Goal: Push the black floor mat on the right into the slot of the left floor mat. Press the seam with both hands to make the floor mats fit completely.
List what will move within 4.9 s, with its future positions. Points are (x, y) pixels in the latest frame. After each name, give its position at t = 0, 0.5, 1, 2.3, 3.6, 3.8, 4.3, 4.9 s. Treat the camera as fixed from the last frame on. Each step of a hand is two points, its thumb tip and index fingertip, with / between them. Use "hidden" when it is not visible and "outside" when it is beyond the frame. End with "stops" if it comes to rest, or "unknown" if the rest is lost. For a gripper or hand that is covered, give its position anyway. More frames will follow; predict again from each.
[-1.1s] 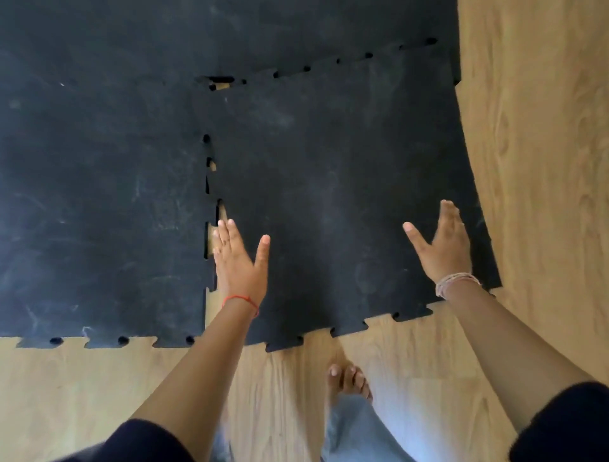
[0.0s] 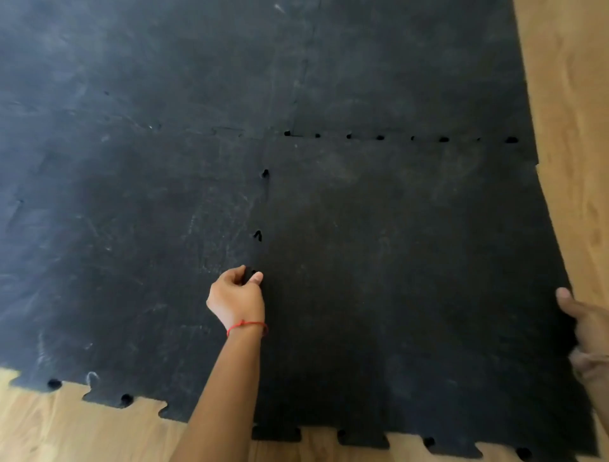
black interlocking floor mat tile: (406, 278) (412, 289) (408, 289) (376, 256) (408, 253) (406, 254) (403, 256) (394, 256)
left hand: (256, 270)/(243, 265) (261, 278)/(244, 265) (264, 277)/(241, 265) (284, 314)/(250, 289) (316, 151)/(301, 123) (316, 150)/(301, 122) (317, 158)/(300, 133) (384, 185)/(370, 154)

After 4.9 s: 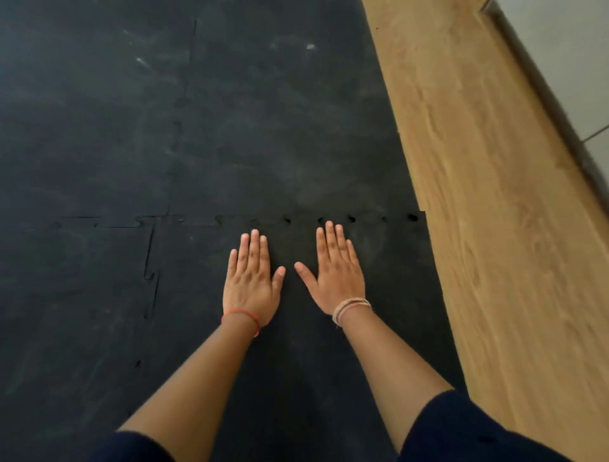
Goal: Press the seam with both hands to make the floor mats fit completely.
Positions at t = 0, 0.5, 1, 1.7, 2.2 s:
black interlocking floor mat tile: (298, 350) (302, 344) (299, 350) (309, 375) (309, 375)
left hand: (278, 265)/(258, 234) (326, 263)/(312, 229) (339, 274)/(324, 239) (361, 387)/(345, 338) (335, 420)/(319, 369)
right hand: (299, 264)/(325, 228) (349, 255)/(378, 223) (366, 269)/(397, 236) (406, 388)/(445, 358) (390, 421)/(431, 387)

